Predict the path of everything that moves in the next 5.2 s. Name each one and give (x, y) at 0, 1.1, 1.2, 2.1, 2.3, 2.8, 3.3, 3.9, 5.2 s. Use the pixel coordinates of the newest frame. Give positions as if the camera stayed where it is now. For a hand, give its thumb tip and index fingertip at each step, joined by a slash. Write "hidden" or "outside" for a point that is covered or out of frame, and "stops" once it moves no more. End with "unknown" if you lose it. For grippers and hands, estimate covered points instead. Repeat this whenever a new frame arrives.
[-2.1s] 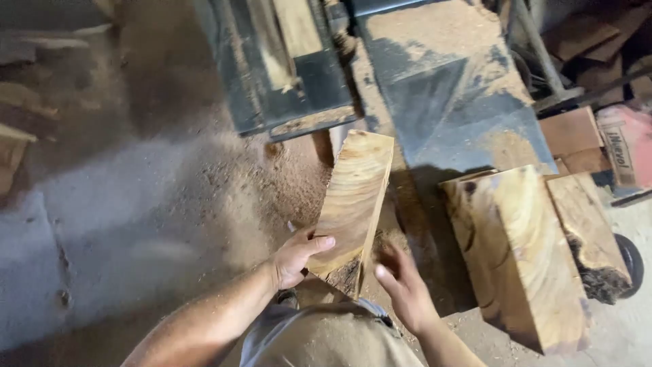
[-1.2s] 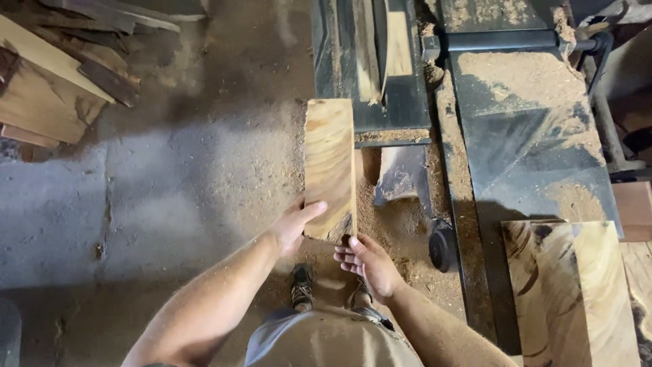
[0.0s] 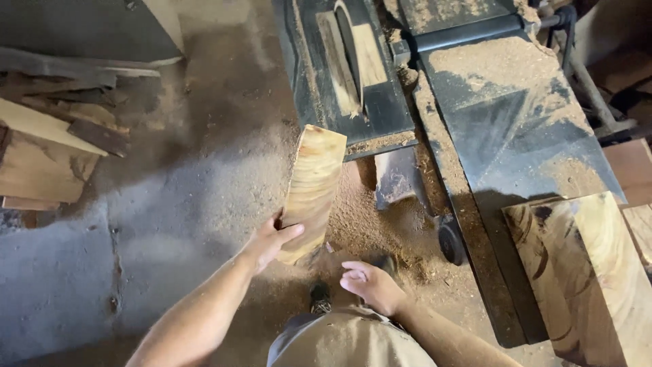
thick wooden block with swirled grain: (312, 194) (338, 190) (338, 187) (402, 164) (411, 159) (421, 155) (417, 152) (418, 152) (419, 144)
left hand: (308, 229)/(302, 209) (305, 209)/(328, 163) (309, 200)/(333, 162) (408, 188)/(399, 185) (420, 182)/(402, 176) (424, 180)/(407, 185) (420, 178)/(401, 185) (422, 178)/(401, 185) (446, 227)/(453, 173)
right hand: (342, 281)/(344, 266) (379, 213)/(364, 174) (369, 229)/(371, 178) (424, 198)/(421, 182) (434, 193)/(432, 179) (452, 182)/(443, 164) (447, 179)/(441, 163) (449, 180)/(443, 163) (441, 177)/(431, 163)

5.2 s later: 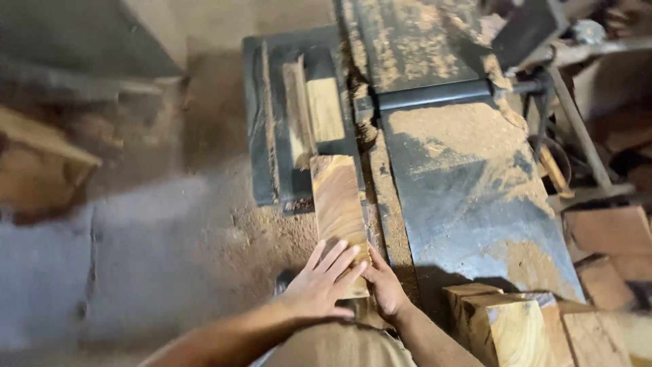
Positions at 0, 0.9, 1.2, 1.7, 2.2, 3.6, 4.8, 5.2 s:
thick wooden block with swirled grain: (339, 224) (332, 212) (332, 205) (335, 205) (338, 196) (339, 179) (338, 169) (334, 168)
left hand: (354, 320)/(364, 263) (348, 257)/(355, 243) (349, 261)/(358, 239) (356, 262)/(363, 238) (358, 255)/(365, 236) (363, 248)/(367, 221) (361, 231)/(365, 205) (355, 229)/(362, 208)
right hand: (356, 263)/(359, 240) (350, 260)/(358, 244) (348, 249)/(348, 233) (374, 256)/(385, 257) (368, 240)/(388, 237) (362, 218)/(359, 210) (359, 208)/(354, 203) (357, 207)/(353, 200)

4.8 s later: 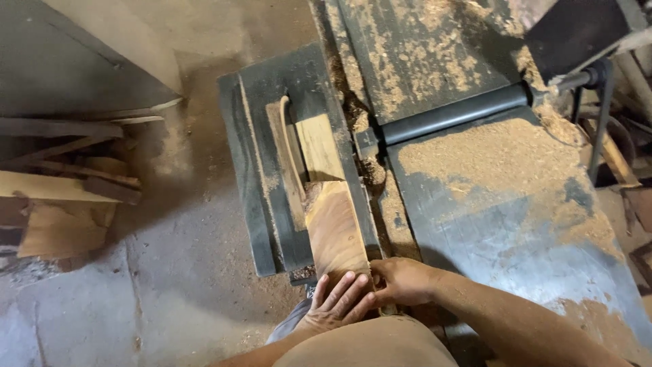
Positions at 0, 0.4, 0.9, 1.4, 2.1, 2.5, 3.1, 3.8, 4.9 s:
thick wooden block with swirled grain: (337, 242) (334, 236) (332, 230) (332, 225) (327, 218) (325, 214) (321, 214) (312, 246) (312, 243)
left hand: (372, 318)/(372, 292) (364, 312)/(370, 290) (362, 315)/(367, 284) (361, 308)/(364, 278) (358, 296)/(360, 269) (356, 298)/(358, 266) (350, 289)/(350, 262) (339, 328)/(351, 272) (350, 313)/(349, 271)
right hand: (365, 301)/(360, 280) (363, 293)/(361, 270) (360, 287)/(369, 272) (354, 281)/(358, 262) (350, 273)/(353, 254) (347, 268)/(348, 248) (343, 264)/(348, 250) (337, 321)/(343, 279) (320, 302)/(323, 280)

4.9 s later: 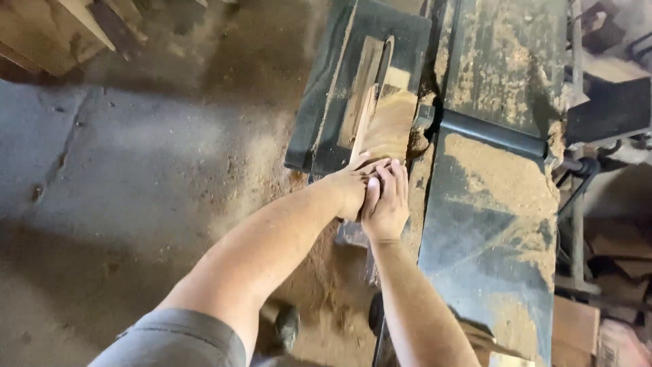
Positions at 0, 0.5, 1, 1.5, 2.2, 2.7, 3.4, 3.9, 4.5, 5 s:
left hand: (371, 215)/(385, 186) (364, 225)/(385, 191) (364, 217)/(387, 179) (363, 214)/(388, 181) (363, 211)/(389, 175) (367, 196)/(391, 170) (364, 200)/(390, 169) (350, 203)/(349, 167) (355, 200)/(343, 185) (354, 196)/(343, 184)
right hand: (372, 182)/(380, 169) (373, 187)/(377, 177) (374, 184)/(376, 173) (374, 180)/(375, 170) (375, 175)/(376, 166) (375, 174)/(375, 164) (372, 169)/(384, 153) (380, 174)/(376, 166) stops

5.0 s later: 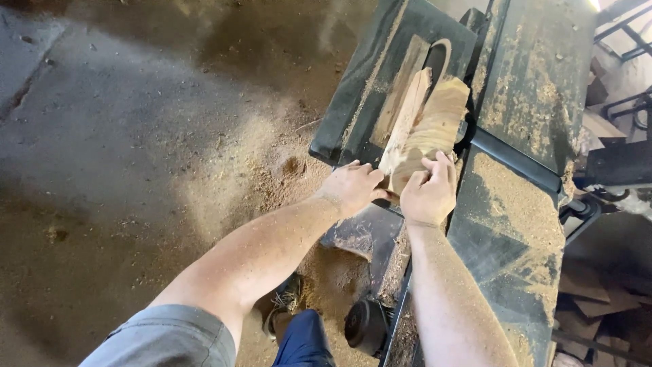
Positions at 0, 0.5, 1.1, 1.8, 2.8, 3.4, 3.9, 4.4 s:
thick wooden block with swirled grain: (428, 133) (429, 130) (428, 128) (428, 123) (430, 120) (433, 119) (432, 116) (434, 122)
left hand: (388, 196)/(376, 182) (387, 193)/(375, 182) (387, 190)/(375, 181) (387, 186)/(374, 180) (387, 182)/(375, 175) (388, 180)/(376, 171) (389, 178)/(377, 170) (349, 146)/(333, 130)
right hand: (427, 173)/(423, 164) (428, 172)/(424, 162) (430, 168)/(425, 158) (429, 166)/(428, 154) (431, 162)/(429, 150) (432, 161)/(430, 151) (435, 158)/(431, 149) (436, 156)/(434, 144)

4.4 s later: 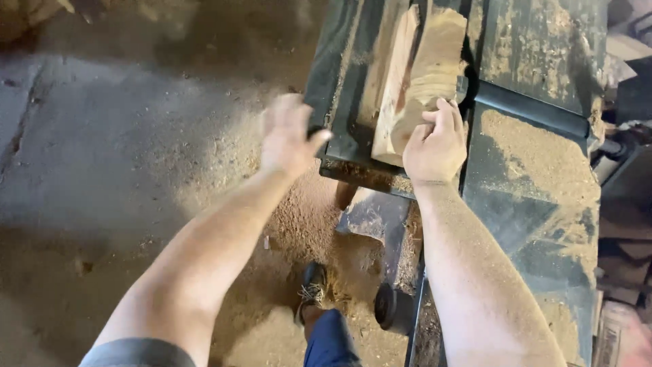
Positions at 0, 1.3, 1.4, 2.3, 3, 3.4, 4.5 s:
left hand: (331, 134)/(311, 119) (315, 120)/(307, 128) stops

